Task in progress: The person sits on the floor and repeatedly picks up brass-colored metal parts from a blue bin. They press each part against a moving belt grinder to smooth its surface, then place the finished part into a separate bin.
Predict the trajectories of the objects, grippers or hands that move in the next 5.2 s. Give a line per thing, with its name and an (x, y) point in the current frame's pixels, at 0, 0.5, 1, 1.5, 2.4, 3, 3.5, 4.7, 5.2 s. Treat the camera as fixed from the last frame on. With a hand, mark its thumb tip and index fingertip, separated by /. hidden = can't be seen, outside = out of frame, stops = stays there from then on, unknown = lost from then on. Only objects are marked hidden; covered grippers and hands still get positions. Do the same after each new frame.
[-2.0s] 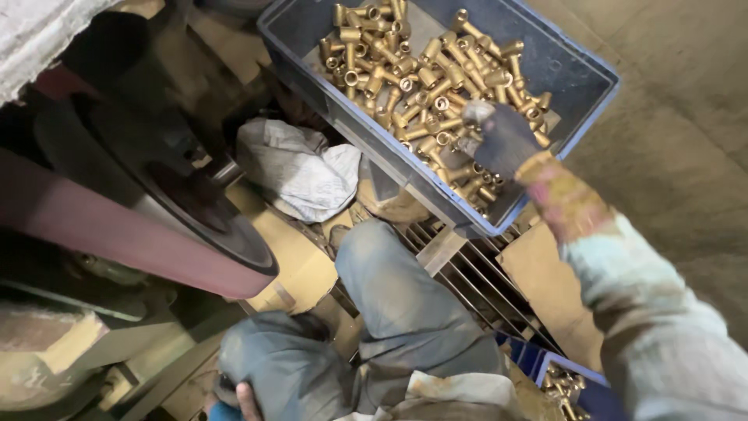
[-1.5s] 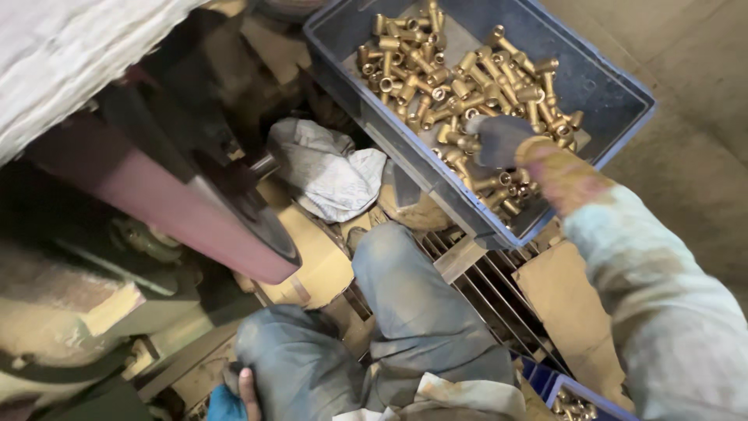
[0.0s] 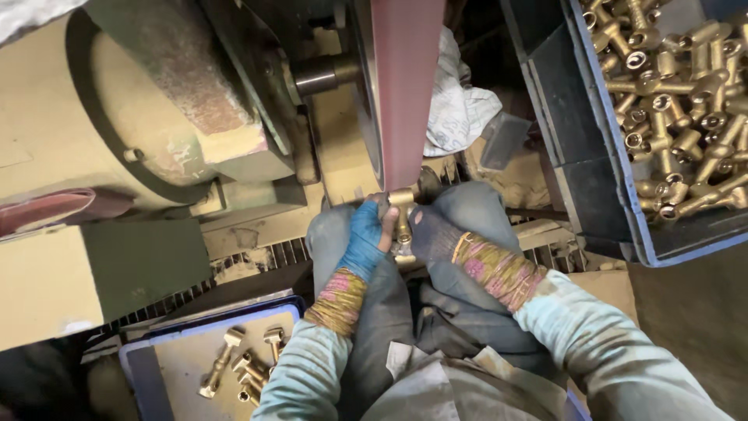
brass double-ended pipe fitting: (403, 237) (405, 237) (401, 221) (414, 237) (408, 226) (432, 270) (419, 229) (407, 227) (413, 234)
small grey cloth pad: (381, 207) (383, 208) (385, 209) (387, 211) (390, 231) (392, 246) (385, 205) hidden (386, 208)
left hand: (396, 207)/(391, 196) (394, 204)/(396, 208) (391, 203)/(401, 206) (401, 216)/(396, 204) (400, 217)/(404, 206) (424, 259)/(404, 234) (403, 207)/(398, 189) (388, 199)/(400, 202) (400, 214)/(402, 198)
right hand: (389, 235)/(386, 225) (391, 242)/(389, 234) (386, 221)/(382, 214) (418, 227)/(413, 232) (389, 231)/(382, 231) (434, 275)/(420, 245) (412, 238)/(407, 215) (402, 234)/(394, 232) (414, 238)/(407, 230)

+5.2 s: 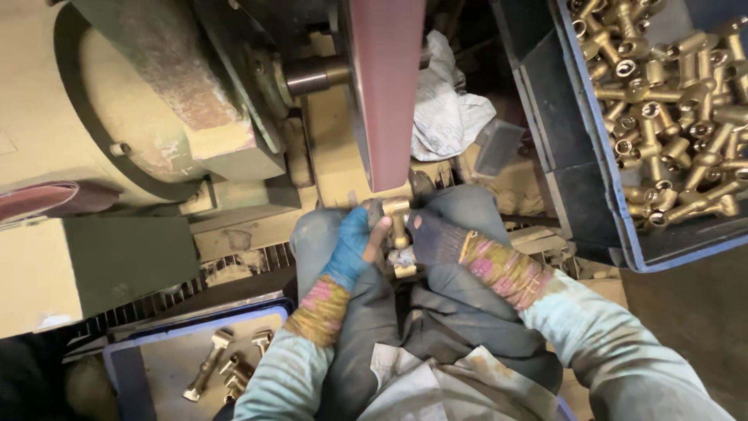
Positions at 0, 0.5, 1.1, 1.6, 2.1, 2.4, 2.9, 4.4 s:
brass double-ended pipe fitting: (401, 240) (399, 235) (406, 235) (406, 265) (404, 277) (404, 242) (402, 235) (396, 228)
small grey cloth pad: (374, 213) (378, 209) (382, 204) (347, 276) (374, 247) (374, 214) (376, 204) hidden
left hand: (388, 219)/(390, 204) (389, 206)/(394, 205) (395, 203)/(398, 205) (352, 273)/(356, 250) (403, 257)/(399, 235) (388, 221)/(389, 203) (390, 210)/(391, 196) (383, 206)/(393, 202)
right hand: (403, 244)/(396, 236) (390, 247)/(389, 240) (397, 252)/(397, 235) (408, 262)/(391, 254) (404, 296)/(389, 256) (399, 263)/(381, 226) (391, 255)/(376, 225) (398, 237)/(384, 220)

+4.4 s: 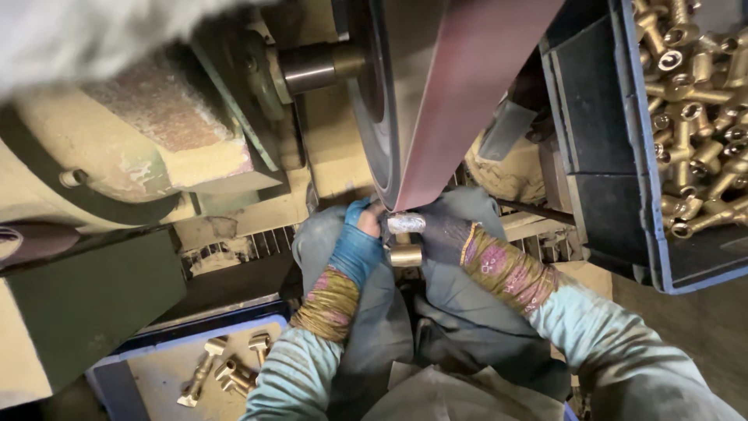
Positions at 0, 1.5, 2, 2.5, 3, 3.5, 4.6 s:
brass double-ended pipe fitting: (403, 232) (401, 226) (412, 242) (429, 308) (423, 253) (408, 230) (410, 257)
small grey cloth pad: hidden hidden (380, 208) (389, 283) (385, 222) hidden (382, 229)
left hand: (389, 204)/(399, 200) (381, 205)/(389, 202) (393, 206)/(398, 197) (426, 300)/(407, 267) (405, 226)/(404, 203) (386, 205)/(396, 207) (398, 233)/(401, 209)
right hand: (407, 243)/(392, 225) (385, 240)/(370, 216) (406, 258)/(388, 227) (427, 298)/(412, 262) (416, 261)/(401, 232) (403, 257)/(388, 235) (405, 260)/(401, 245)

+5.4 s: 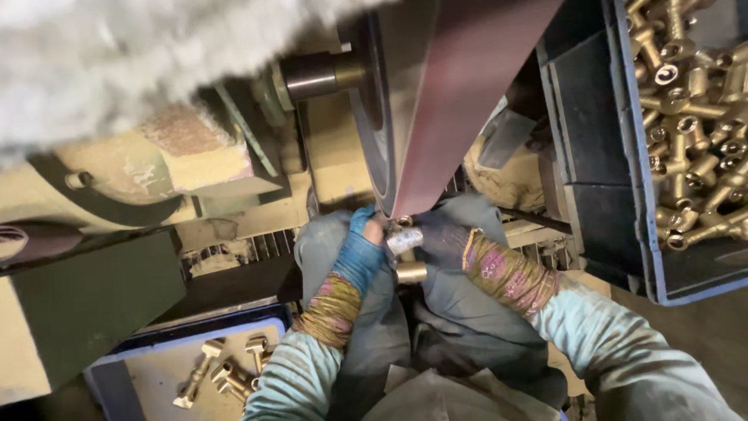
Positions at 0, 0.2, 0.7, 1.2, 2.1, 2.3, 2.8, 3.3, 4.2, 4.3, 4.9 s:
brass double-ended pipe fitting: (403, 228) (407, 223) (411, 243) (402, 233) (476, 255) (461, 198) (439, 171) (449, 173) (468, 238) (471, 244) (434, 165)
small grey cloth pad: (380, 223) (381, 221) (382, 217) (390, 233) (404, 268) (404, 260) (409, 247) (405, 247) (400, 246) (400, 273) (405, 247)
left hand: (387, 208)/(398, 206) (396, 211)/(403, 206) (398, 222)/(397, 207) (383, 212)/(391, 212) (431, 289)/(422, 252) (428, 245)/(419, 238) (416, 207)/(414, 220) (413, 212)/(410, 221) (423, 266)/(410, 243) (406, 246)/(415, 244) (416, 212)/(413, 216)
right hand: (392, 246)/(384, 231) (396, 238)/(387, 229) (407, 255)/(401, 238) (392, 255)/(387, 242) (528, 244)/(485, 232) (466, 208)/(451, 185) (426, 174)/(435, 155) (427, 189)/(433, 171) (493, 251)/(468, 236) (507, 239)/(479, 224) (430, 178)/(438, 157)

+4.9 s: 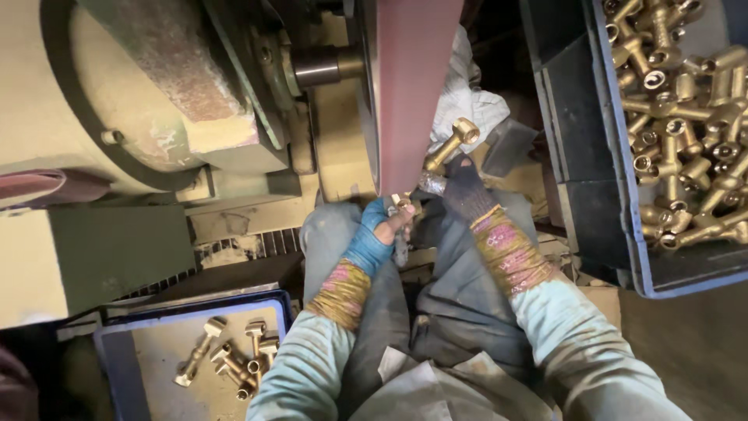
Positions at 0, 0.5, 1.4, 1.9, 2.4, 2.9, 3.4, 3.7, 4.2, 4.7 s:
brass double-ended pipe fitting: (431, 165) (436, 175) (446, 197) (449, 289) (446, 192) (436, 171) (447, 174) (443, 188) (452, 208) (448, 194)
small grey cloth pad: (401, 241) (406, 241) (391, 230) (389, 276) (394, 258) (406, 241) (404, 240) (399, 246) (390, 220) (392, 262)
left hand: (412, 208)/(410, 212) (414, 205)/(414, 210) (408, 235)/(406, 237) (400, 277)/(408, 274) (417, 241)/(414, 226) (418, 204)/(414, 209) (420, 209)/(415, 213) (418, 207)/(414, 213) (417, 229)/(404, 216) (416, 241)/(411, 230)
right hand: (427, 178)/(435, 159) (409, 165)/(417, 142) (430, 214)/(429, 190) (482, 313)/(452, 268) (430, 207)/(442, 184) (427, 175)/(437, 160) (423, 179)/(432, 162) (426, 216)/(433, 196) (442, 243)/(438, 219) (436, 207)/(447, 183)

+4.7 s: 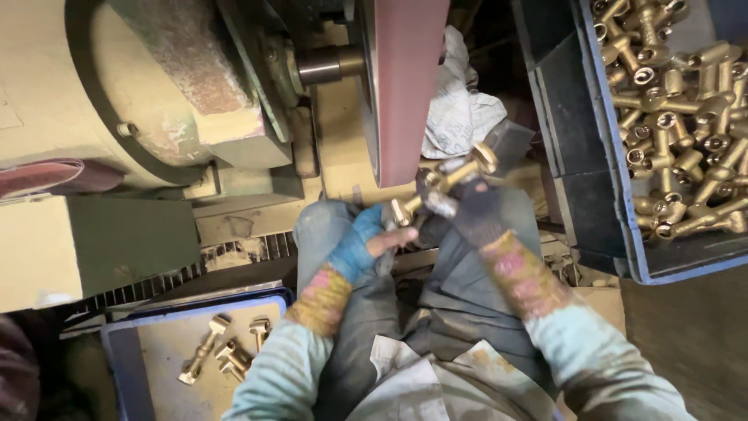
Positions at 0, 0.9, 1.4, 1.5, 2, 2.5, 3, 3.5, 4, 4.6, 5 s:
brass double-ended pipe fitting: (441, 185) (438, 180) (436, 178) (440, 181) (419, 252) (277, 310) hidden hidden hidden hidden hidden
brass double-ended pipe fitting: hidden hidden hidden hidden hidden hidden hidden (605, 188) (548, 226) (408, 287) (406, 242)
small grey cloth pad: (387, 251) (403, 236) (391, 235) (388, 234) (371, 241) (239, 287) (256, 299) (266, 261) (367, 235) (376, 247) (384, 215)
left hand: (410, 231)/(406, 221) (416, 201)/(414, 206) (408, 199)/(404, 209) (407, 205)/(406, 207) (384, 241)/(388, 222) (255, 291)/(252, 274) (279, 285)/(276, 273) (281, 260)/(275, 250) (373, 258)/(371, 249) (390, 265)/(388, 236) (398, 217)/(402, 205)
right hand: (430, 199)/(440, 175) (411, 162)/(417, 144) (425, 206)/(431, 187) (426, 209)/(432, 190) (401, 261)/(421, 242) (410, 270)/(413, 248) (490, 270)/(500, 254) (602, 196)/(596, 181) (533, 245)/(543, 201) (403, 310)/(394, 273) (401, 247)/(395, 218)

